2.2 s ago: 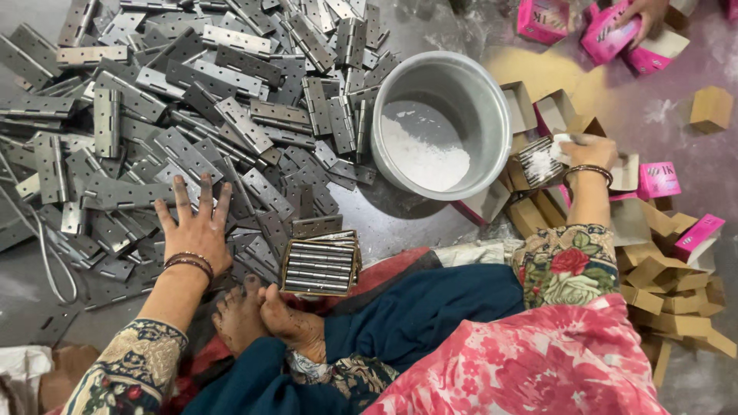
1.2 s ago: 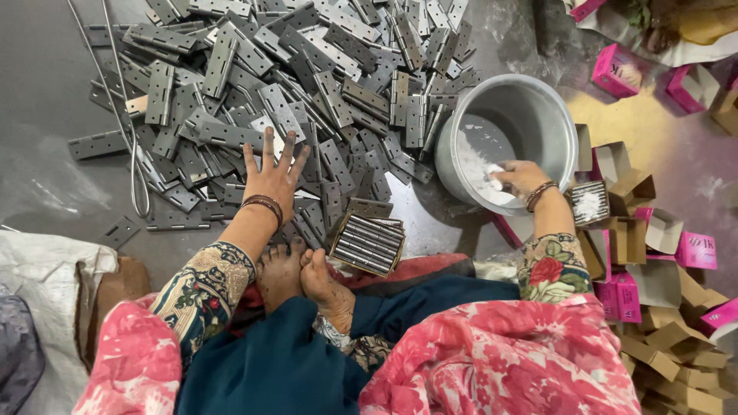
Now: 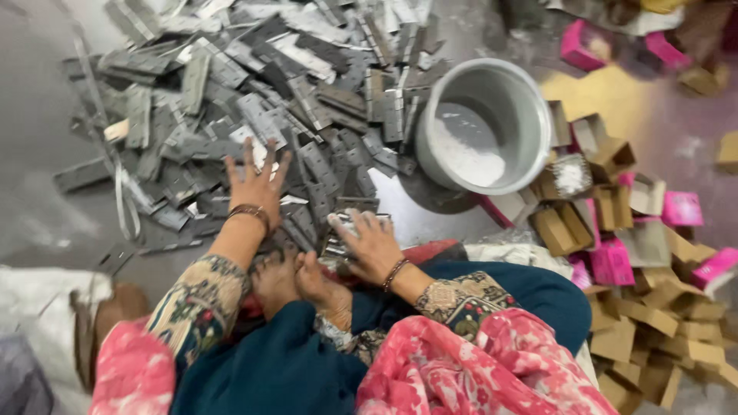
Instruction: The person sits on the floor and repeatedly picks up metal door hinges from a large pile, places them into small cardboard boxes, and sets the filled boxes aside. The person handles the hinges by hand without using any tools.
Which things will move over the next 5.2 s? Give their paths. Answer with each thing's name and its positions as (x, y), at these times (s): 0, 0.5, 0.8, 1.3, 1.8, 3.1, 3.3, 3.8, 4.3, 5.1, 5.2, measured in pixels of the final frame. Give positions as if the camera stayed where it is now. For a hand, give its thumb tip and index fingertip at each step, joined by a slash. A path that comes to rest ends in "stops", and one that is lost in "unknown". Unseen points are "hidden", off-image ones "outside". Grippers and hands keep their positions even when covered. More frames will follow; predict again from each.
cardboard box filled with hinges: (352, 239) (515, 170) (594, 170) (586, 150) (578, 178) (578, 178) (578, 178) (578, 178) (578, 178) hidden hidden
cardboard box filled with hinges: hidden (360, 243) (360, 243) (360, 243) (360, 243) (360, 243) (360, 243) (355, 239) (369, 229) (595, 161) (598, 161)
metal pot of white powder: (484, 127) (484, 127) (484, 127) (484, 127) (490, 135) (486, 152) stops
right hand: (348, 265)/(331, 215) (496, 186)/(540, 141) (577, 158)/(616, 149) (562, 134)/(577, 128) (475, 185)/(470, 180) (475, 164)/(470, 162) (405, 218)/(403, 215) (362, 260)/(352, 221) (371, 256)/(369, 202) (580, 175)/(620, 144) (582, 173)/(612, 144)

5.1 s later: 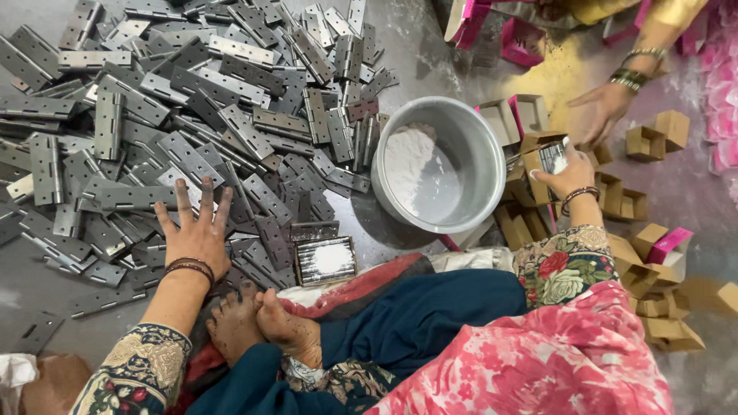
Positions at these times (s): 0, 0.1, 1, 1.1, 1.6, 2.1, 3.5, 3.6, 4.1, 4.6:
cardboard box filled with hinges: (548, 160) (550, 160) (538, 177) stops
cardboard box filled with hinges: (325, 261) (325, 261) (325, 261) (325, 261) (325, 261) (322, 265) (330, 249) (332, 247) (503, 142) (546, 149)
left hand: (220, 249)/(227, 188) (220, 249)/(228, 189) (226, 254)/(234, 194) (227, 255)/(234, 195) (226, 246)/(236, 191) (223, 250)/(233, 193) (218, 247)/(229, 188) (215, 244)/(228, 188) (204, 248)/(213, 191) (202, 251)/(214, 193)
right hand: (536, 175)/(570, 140) (537, 173)/(562, 141) (406, 195)/(403, 190) (407, 197)/(402, 192) (424, 191)/(418, 166) (320, 292)/(311, 246) (336, 266)/(312, 226) (336, 270)/(313, 225) (475, 173)/(525, 123) (526, 174)/(573, 139)

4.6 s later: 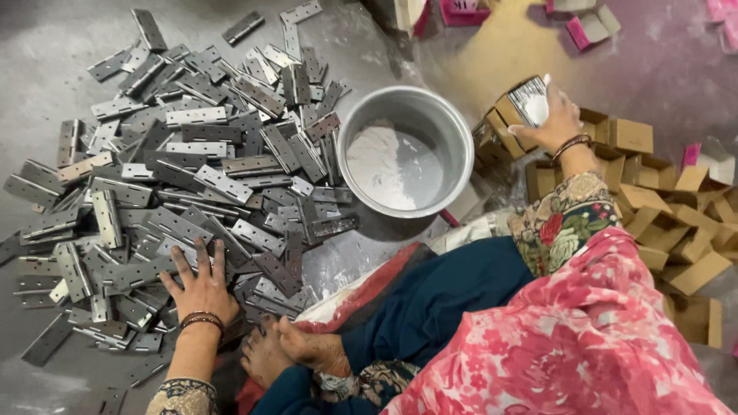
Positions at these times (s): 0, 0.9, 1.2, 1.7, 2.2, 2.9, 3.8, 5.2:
cardboard box filled with hinges: (525, 108) (545, 126) (545, 126) (545, 126) (545, 126) (545, 126) (545, 126) hidden
open brown cardboard box: hidden (542, 205) (360, 282) (342, 281) (346, 277) (354, 272) (349, 277) (341, 276)
steel door hinge: (336, 225) (336, 225) (336, 225) (334, 239) (340, 267) (346, 287) (357, 299) hidden
steel door hinge: (310, 219) (310, 219) (310, 219) (310, 219) (310, 219) (310, 219) (320, 228) (346, 282)
left hand: (225, 300)/(220, 246) (244, 287)/(233, 237) (316, 304)/(320, 259) (342, 324)/(338, 314) (344, 308)/(340, 302) (343, 303)/(343, 303) (341, 306)/(340, 296) (344, 307)/(342, 281)
right hand: (518, 136)/(556, 86) (568, 210)/(565, 208) (395, 298)/(388, 292) (341, 242)/(335, 222) (348, 266)/(353, 255) (362, 282)/(363, 283) (329, 243)/(330, 216) (364, 289)/(358, 285)

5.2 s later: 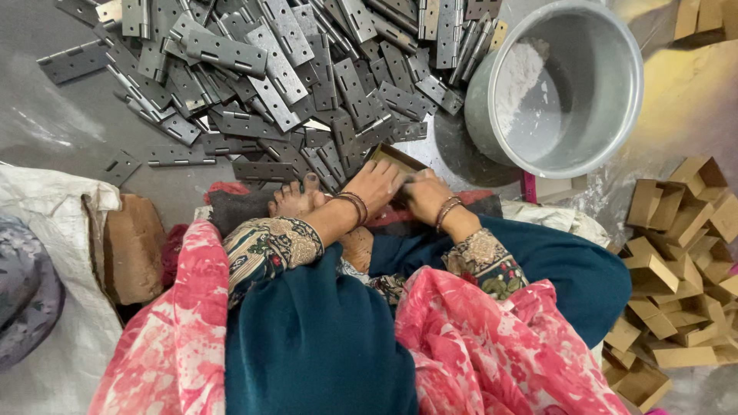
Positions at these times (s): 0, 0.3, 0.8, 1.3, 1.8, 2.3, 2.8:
open brown cardboard box: (397, 171) (397, 170) (391, 171) (398, 171) (396, 144) (402, 137) (403, 161)
steel door hinge: hidden (404, 196) (398, 197) (400, 198) (408, 164) (407, 149) hidden
steel door hinge: (406, 180) (404, 192) (400, 193) (402, 193) (410, 160) (408, 145) hidden
steel door hinge: (405, 131) (405, 131) (405, 131) (389, 135) (456, 140) (525, 132) (471, 135)
left hand: (382, 200)/(396, 176) (381, 199)/(391, 184) (375, 201)/(381, 187) (376, 201)/(381, 187) (385, 164)/(385, 158) (380, 148)/(382, 141) (389, 171)/(393, 164)
right hand: (411, 195)/(406, 189) (416, 185)/(418, 174) (420, 169)/(421, 158) (422, 148)/(432, 136) (452, 155)/(463, 157) (463, 154)/(468, 153) (427, 165)/(426, 157)

